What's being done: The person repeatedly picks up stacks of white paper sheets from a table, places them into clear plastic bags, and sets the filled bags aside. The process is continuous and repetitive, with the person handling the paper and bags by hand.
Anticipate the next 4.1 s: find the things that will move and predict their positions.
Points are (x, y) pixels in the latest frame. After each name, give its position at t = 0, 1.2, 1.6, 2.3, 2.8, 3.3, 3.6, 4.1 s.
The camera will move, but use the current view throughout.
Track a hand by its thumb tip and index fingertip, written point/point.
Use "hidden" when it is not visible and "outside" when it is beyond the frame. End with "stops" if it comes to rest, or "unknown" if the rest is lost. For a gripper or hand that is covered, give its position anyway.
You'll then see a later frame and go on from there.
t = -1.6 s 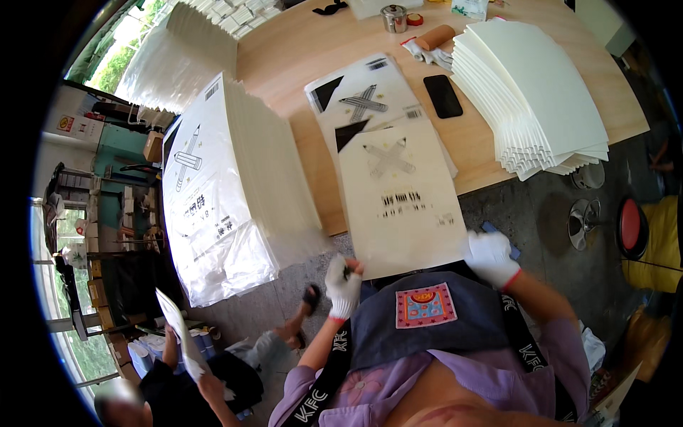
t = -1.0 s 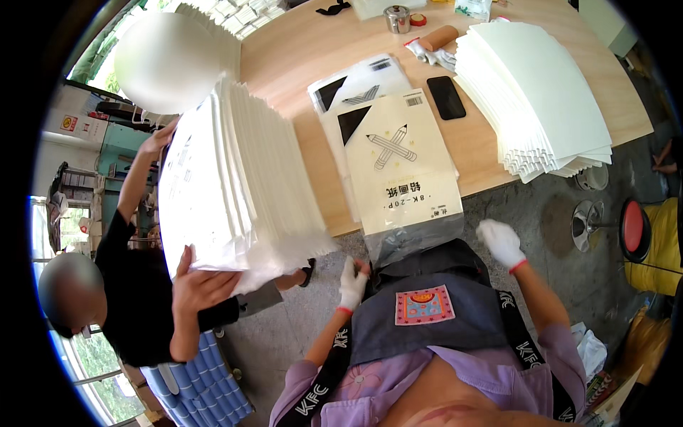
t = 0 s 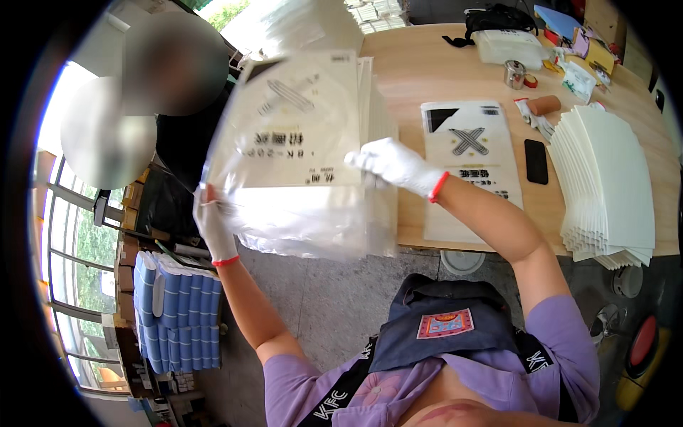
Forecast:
printed clear plastic bag with paper sheets: (288, 139) (323, 146) stops
printed clear plastic bag: (471, 165) (493, 170) (505, 185) (534, 195) (528, 200) (529, 211) (521, 207) (504, 169)
stack of white paper sheets: (617, 176) (617, 176) (617, 176) (621, 185) (593, 217) (578, 219) (525, 231) (503, 195)
left hand: (218, 190)/(226, 186) (477, 195)/(480, 194) (498, 181)/(503, 168) (543, 220)/(547, 211) (555, 201)/(560, 203) (539, 244)/(548, 210) (511, 196)/(523, 173) (529, 246)/(543, 238)
right hand: (357, 159)/(372, 177) (490, 207)/(484, 208) (512, 223)/(509, 219) (599, 247)/(606, 240) (579, 271)/(590, 261) (568, 260)/(572, 250) (551, 281)/(559, 280) (512, 227)/(508, 216)

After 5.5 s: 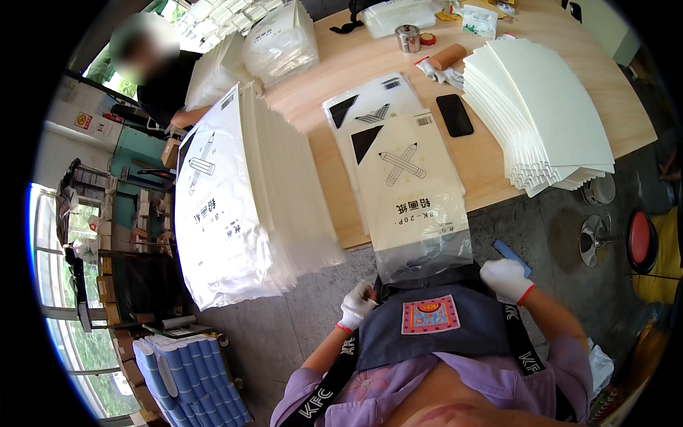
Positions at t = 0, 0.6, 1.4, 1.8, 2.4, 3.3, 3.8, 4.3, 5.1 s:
printed clear plastic bag: (412, 192) (262, 194) (217, 208) stops
stack of white paper sheets: (409, 181) (258, 177) (216, 198) stops
printed clear plastic bag: (371, 107) (371, 107) (371, 107) (391, 150) (399, 158) (428, 154) (413, 147) (425, 171) (399, 146)
stack of white paper sheets: (550, 101) (550, 101) (550, 101) (550, 101) (550, 101) (566, 109) (519, 174) (496, 161) (415, 159)
left hand: (375, 285)/(371, 284) (217, 286)/(212, 275) (395, 228)/(390, 226) (402, 188)/(403, 188) (407, 157)/(408, 147) (494, 167)/(496, 161) (447, 167)/(453, 154) (409, 149)/(409, 126) (446, 209)/(457, 195)
right hand: (488, 268)/(494, 269) (364, 218)/(354, 221) (410, 254)/(411, 263) (433, 230)/(429, 240) (448, 197)/(450, 204) (552, 161)/(559, 160) (553, 205)/(550, 193) (513, 224)/(521, 218) (431, 203)/(431, 193)

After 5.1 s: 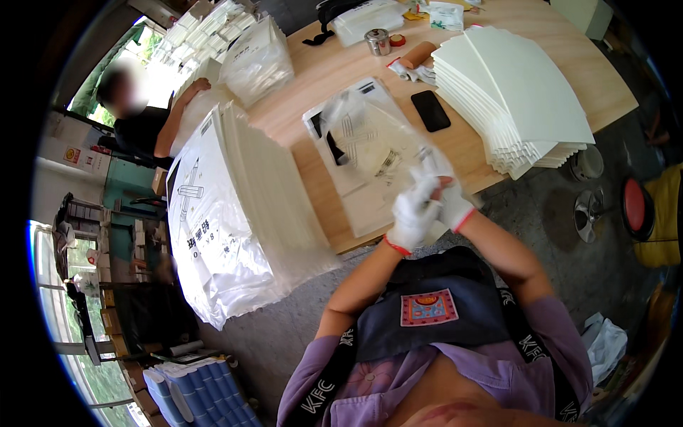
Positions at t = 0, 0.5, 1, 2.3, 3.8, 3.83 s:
printed clear plastic bag: (376, 144) (386, 182) (394, 190) (214, 225) (205, 225) (205, 225)
stack of white paper sheets: (393, 155) (395, 199) (393, 185) (211, 210) (202, 216) (202, 216)
printed clear plastic bag: (361, 203) (361, 203) (361, 203) (361, 203) (393, 178) (403, 175)
left hand: (431, 201)/(440, 186) (369, 253)/(364, 255) (373, 267)/(369, 267) (271, 301)/(270, 293) (457, 210)/(470, 196) (460, 222)/(474, 209)
right hand: (417, 199)/(416, 189) (465, 224)/(468, 222) (473, 246)/(478, 245) (319, 221)/(331, 240) (405, 178)/(407, 178) (401, 180)/(405, 180)

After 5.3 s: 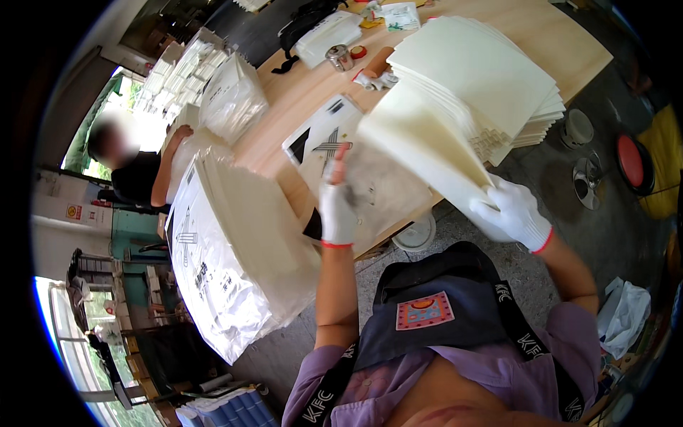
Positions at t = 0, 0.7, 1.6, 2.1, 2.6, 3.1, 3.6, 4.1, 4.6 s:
printed clear plastic bag: (368, 192) (357, 160) (384, 224) (384, 207) (205, 263) (201, 258) stops
stack of white paper sheets: (432, 155) (375, 172) (381, 217) (378, 198) (195, 248) stops
printed clear plastic bag: (326, 141) (326, 141) (326, 141) (326, 141) (326, 141) (326, 141) (349, 167) (351, 166) (355, 177)
left hand: (338, 162)/(347, 144) (427, 208)/(440, 184) (380, 295)/(375, 301) (362, 268)/(366, 268) (172, 346)/(164, 335) (318, 301)/(316, 297) (384, 204)/(376, 203) (373, 202)/(375, 201) (331, 160)/(330, 152)
right hand: (479, 206)/(486, 197) (397, 201)/(394, 195) (463, 274)/(468, 270) (453, 214)/(456, 213) (274, 237)/(280, 243) (355, 254)/(365, 266) (419, 238)/(422, 248) (399, 228)/(401, 238) (407, 192)/(412, 187)

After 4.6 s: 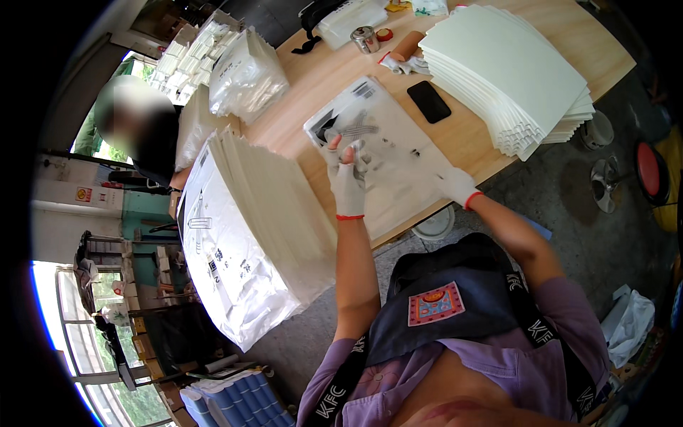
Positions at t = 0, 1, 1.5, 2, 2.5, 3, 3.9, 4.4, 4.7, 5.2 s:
printed clear plastic bag: (384, 165) (411, 150) (387, 150) (382, 167) (352, 185) (302, 204) (317, 175) (325, 171) (346, 144) (362, 171)
stack of white paper sheets: (510, 69) (518, 62) (486, 143) (446, 149) (444, 183) (371, 191) (399, 174) (410, 189) (394, 170) (403, 182)
left hand: (355, 146)/(354, 138) (470, 147)/(472, 139) (429, 167)/(432, 148) (357, 152)/(358, 130) (324, 197)/(318, 170) (383, 223)/(376, 183) (339, 193)/(341, 183) (409, 231)/(415, 221) (422, 191)/(431, 178) (412, 199)/(414, 185)
right hand: (430, 181)/(435, 176) (547, 132)/(545, 119) (542, 163)/(534, 155) (504, 200)/(508, 190) (490, 209)/(485, 194) (430, 196)/(428, 188) (453, 176)/(451, 169) (451, 183)/(440, 186) (423, 173)/(410, 165) (424, 218)/(414, 201)

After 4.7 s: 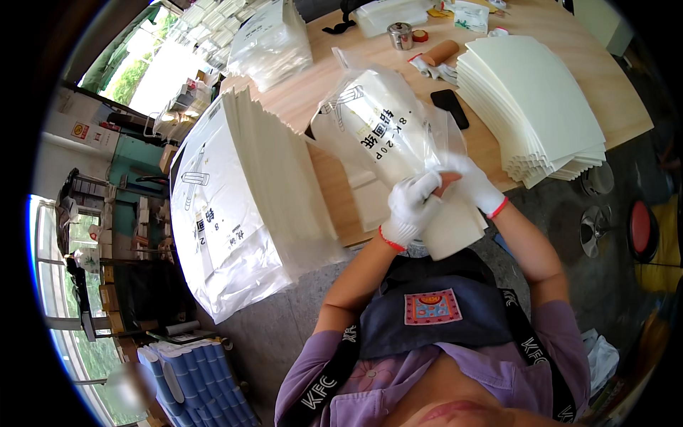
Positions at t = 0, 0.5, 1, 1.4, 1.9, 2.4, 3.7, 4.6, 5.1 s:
printed clear plastic bag: (384, 126) (391, 158) (404, 174) (414, 203) (389, 183) (394, 185) (232, 208) (226, 201) (226, 201)
stack of white paper sheets: (411, 165) (415, 180) (412, 205) (414, 199) (388, 176) (392, 175) (225, 188) stops
printed clear plastic bag: (368, 192) (368, 192) (368, 192) (368, 192) (368, 192) (368, 192) (368, 192) (395, 149) (400, 146)
left hand: (435, 193)/(447, 183) (418, 198)/(424, 186) (371, 233)/(367, 234) (378, 269)/(371, 276) (375, 254)/(381, 254) (418, 275)/(420, 276) (210, 287)/(217, 282) (400, 177)/(401, 177) (404, 148)/(403, 142)
right hand: (437, 176)/(425, 166) (426, 220)/(420, 201) (464, 217)/(471, 220) (477, 232)/(476, 241) (429, 196)/(421, 195) (436, 185)/(428, 187) (276, 203)/(301, 207) (435, 201)/(431, 206) (447, 188)/(446, 198)

